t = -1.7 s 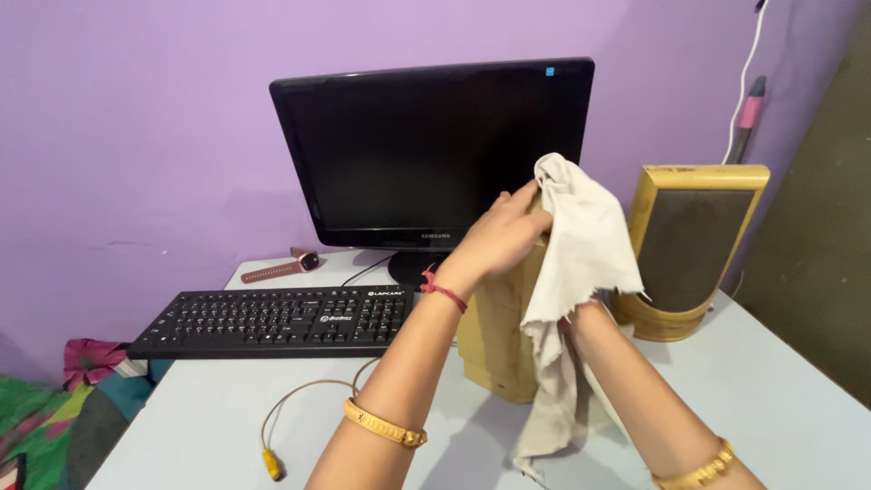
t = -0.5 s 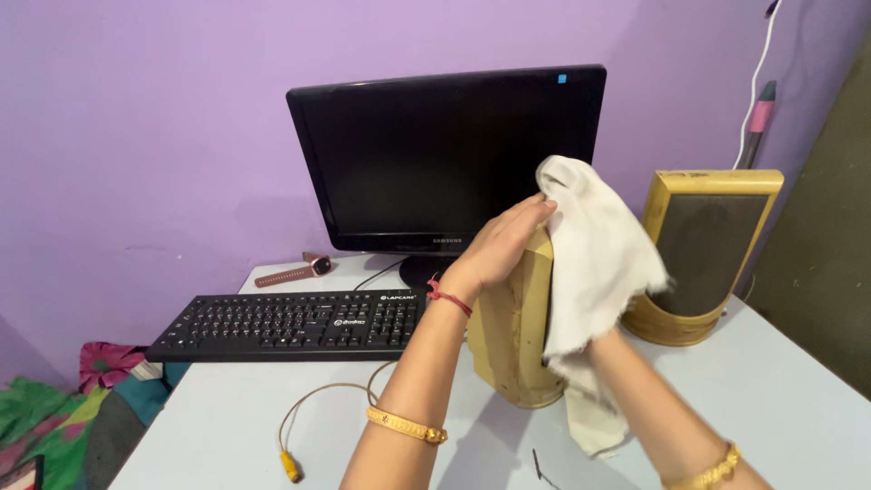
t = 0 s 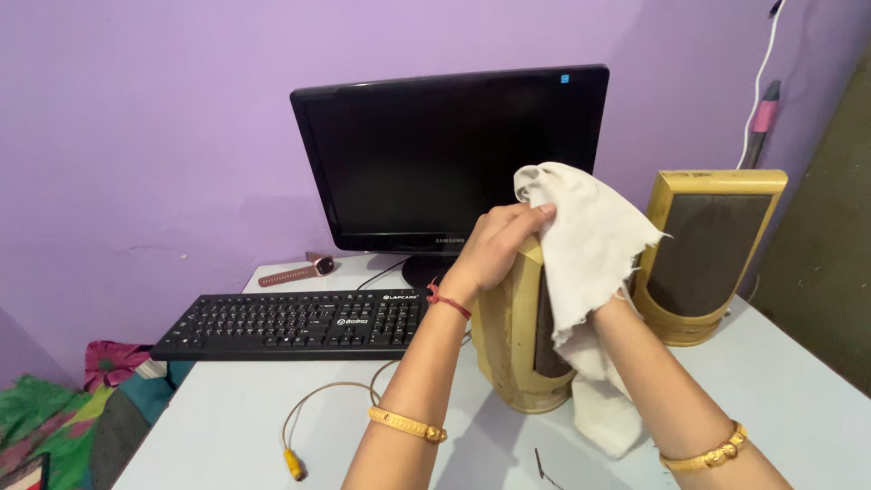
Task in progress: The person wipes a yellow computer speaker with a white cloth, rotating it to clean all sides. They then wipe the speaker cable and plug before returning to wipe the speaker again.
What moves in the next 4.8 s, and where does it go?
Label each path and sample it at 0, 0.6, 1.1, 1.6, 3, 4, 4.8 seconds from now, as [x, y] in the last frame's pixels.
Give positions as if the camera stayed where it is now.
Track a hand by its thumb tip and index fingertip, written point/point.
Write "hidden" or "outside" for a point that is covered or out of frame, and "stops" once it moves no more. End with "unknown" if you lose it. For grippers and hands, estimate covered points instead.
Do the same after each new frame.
yellow computer speaker: [524, 316] [502, 280] [501, 301] [508, 302] [502, 275] [458, 279] [456, 286]
white cloth: [588, 265] [522, 375] [432, 430] [425, 252] [541, 337] [487, 363] [490, 397]
left hand: [543, 203]/[547, 224] [542, 397]/[495, 307] [377, 374]/[384, 350] [446, 250]/[409, 207] [535, 360]/[559, 332] [461, 358]/[476, 340] [460, 381]/[473, 360]
right hand: [529, 317]/[535, 266] [520, 370]/[510, 333] [535, 305]/[556, 260] [511, 351]/[531, 283] [581, 296]/[539, 296] [555, 298]/[522, 303] [547, 309]/[524, 291]

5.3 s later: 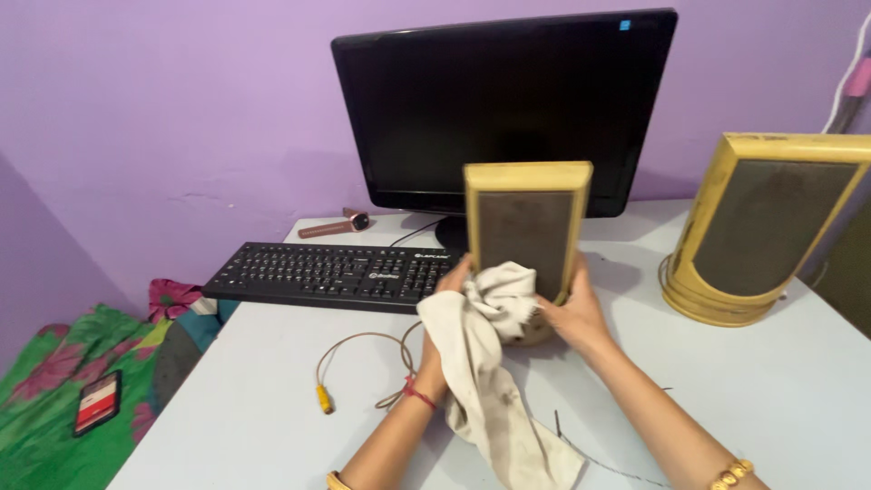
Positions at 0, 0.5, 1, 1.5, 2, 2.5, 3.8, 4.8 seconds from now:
yellow computer speaker: [525, 245] [586, 248] [570, 251] [613, 240] [609, 229] [617, 218] stops
white cloth: [483, 361] [457, 393] [481, 418] [451, 426] [430, 414] [425, 386] [511, 401] [441, 371]
speaker cable with yellow plug: [381, 338] [381, 338] [381, 338] [367, 349] [330, 348] [430, 259] [417, 384] [374, 348]
left hand: [482, 301]/[470, 259] [462, 305]/[460, 311] [500, 334]/[484, 292] [484, 338]/[468, 302] [414, 312]/[409, 310] [359, 280]/[342, 273] [575, 322]/[547, 301] [428, 250]/[418, 244]
right hand: [530, 296]/[569, 244] [580, 296]/[660, 219] [521, 306]/[610, 235] [590, 281]/[686, 224] [577, 282]/[686, 218] [537, 331]/[535, 284] [543, 387]/[544, 386] [576, 315]/[545, 290]

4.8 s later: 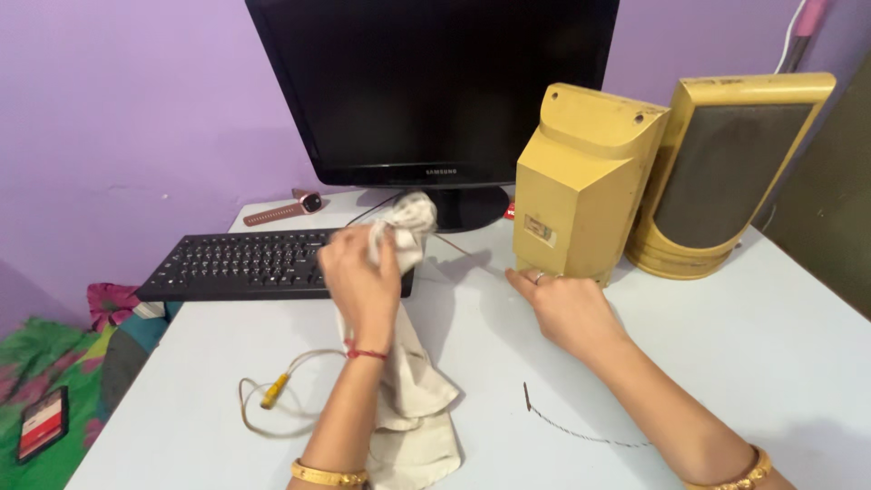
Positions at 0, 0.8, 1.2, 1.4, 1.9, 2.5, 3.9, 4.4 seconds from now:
white cloth: [408, 367] [400, 385] [411, 358] [368, 379] [415, 361] [508, 382] [455, 338] [424, 360]
speaker cable with yellow plug: [327, 354] [334, 393] [339, 400] [320, 407] [335, 413] [355, 391] [371, 371] [398, 359]
left hand: [387, 240]/[376, 233] [488, 333]/[489, 307] [504, 318]/[507, 297] [474, 310]/[464, 296] [535, 339]/[535, 287] [490, 298]/[477, 261] [432, 271]/[438, 249] [526, 310]/[517, 289]
right hand: [547, 297]/[514, 274] [534, 306]/[528, 296] [532, 301]/[528, 295] [548, 294]/[537, 291] [542, 293]/[538, 276] [535, 290]/[532, 278] [543, 291]/[541, 282] [543, 285]/[542, 278]

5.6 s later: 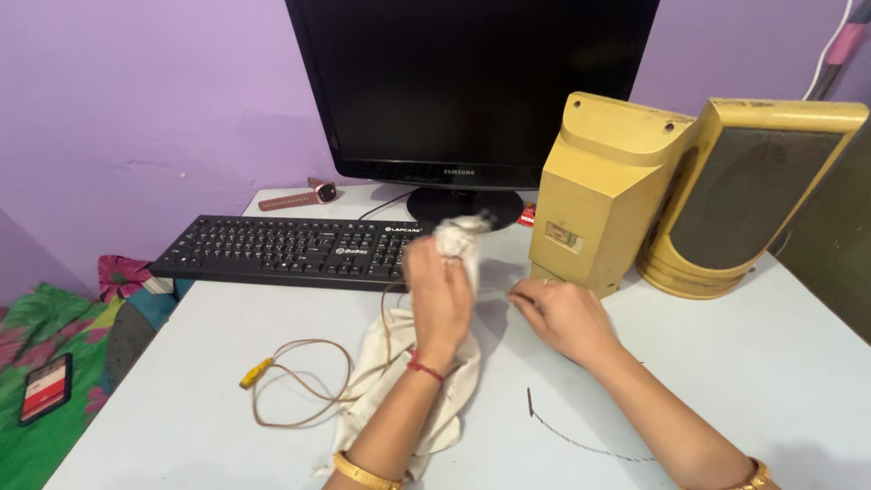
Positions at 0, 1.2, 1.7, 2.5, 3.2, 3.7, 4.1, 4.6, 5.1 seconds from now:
white cloth: [401, 357] [386, 372] [405, 372] [446, 388] [447, 379] [445, 379] [435, 358] [390, 331] [373, 368]
speaker cable with yellow plug: [351, 374] [351, 300] [347, 307] [359, 301] [359, 304] [359, 307] [317, 264] [443, 315] [362, 292]
left hand: [452, 266]/[442, 249] [496, 315]/[510, 271] [461, 275]/[456, 278] [469, 267]/[458, 247] [471, 282]/[457, 271] [451, 270]/[429, 255] [401, 258]/[370, 229] [305, 269]/[285, 260] [490, 317]/[501, 283]
right hand: [518, 301]/[516, 292] [532, 290]/[525, 301] [517, 306]/[521, 281] [509, 334]/[507, 325] [507, 320]/[501, 312] [490, 331]/[487, 312] [535, 291]/[517, 285] [514, 300]/[531, 310] [538, 282]/[544, 296]

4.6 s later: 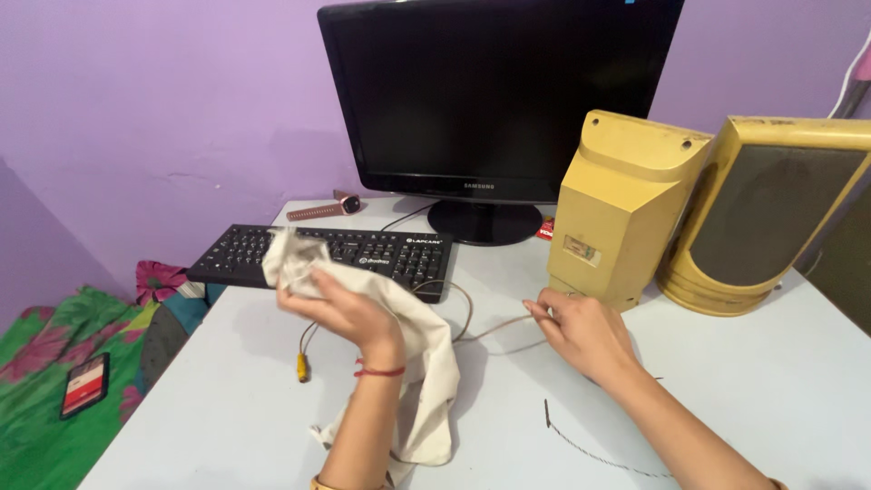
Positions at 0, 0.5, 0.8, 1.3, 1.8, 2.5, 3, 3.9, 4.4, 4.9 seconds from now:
white cloth: [408, 333] [391, 369] [384, 365] [377, 367] [373, 372] [411, 372] [390, 371] [455, 386] [465, 381] [435, 355]
speaker cable with yellow plug: [460, 320] [382, 295] [368, 297] [359, 298] [345, 299] [391, 309] [391, 300] [400, 308] [383, 319] [484, 259]
left hand: [329, 271]/[311, 262] [506, 323]/[518, 290] [504, 315]/[506, 288] [496, 306]/[486, 287] [469, 312]/[468, 278] [559, 323]/[560, 275] [509, 319]/[527, 276] [525, 332]/[530, 269] [485, 312]/[490, 266] [437, 284]/[438, 249]
right hand: [530, 308]/[546, 318] [554, 290]/[560, 305] [540, 311]/[536, 295] [520, 303]/[525, 287] [527, 303]/[524, 258] [529, 328]/[533, 306] [537, 310]/[541, 312] [530, 327]/[533, 292] [539, 311]/[532, 315] [578, 270]/[574, 270]

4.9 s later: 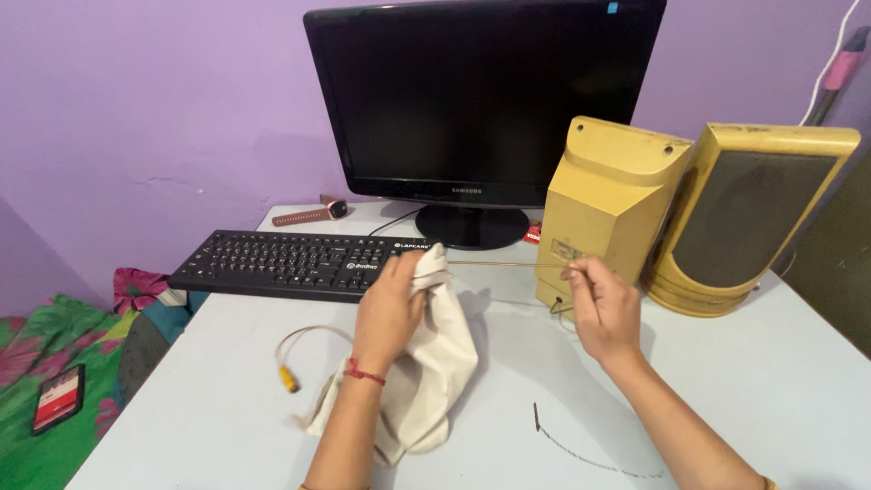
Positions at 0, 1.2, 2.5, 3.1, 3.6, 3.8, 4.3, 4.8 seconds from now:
white cloth: [429, 361] [438, 318] [364, 287] [385, 332] [383, 338] [398, 342] [378, 341] [396, 339]
speaker cable with yellow plug: [476, 264] [356, 340] [432, 311] [507, 294] [517, 273] [316, 353] [501, 265] [573, 320]
left hand: [429, 290]/[430, 254] [468, 314]/[471, 276] [319, 230]/[321, 225] [479, 291]/[487, 270] [475, 323]/[487, 279] [485, 325]/[507, 274] [465, 309]/[482, 277] [481, 324]/[507, 290]
right hand: [569, 274]/[565, 274] [536, 298]/[529, 293] [526, 298]/[523, 299] [527, 304]/[518, 306] [550, 284]/[537, 286] [527, 324]/[521, 322] [530, 312]/[519, 266] [516, 342]/[506, 321]

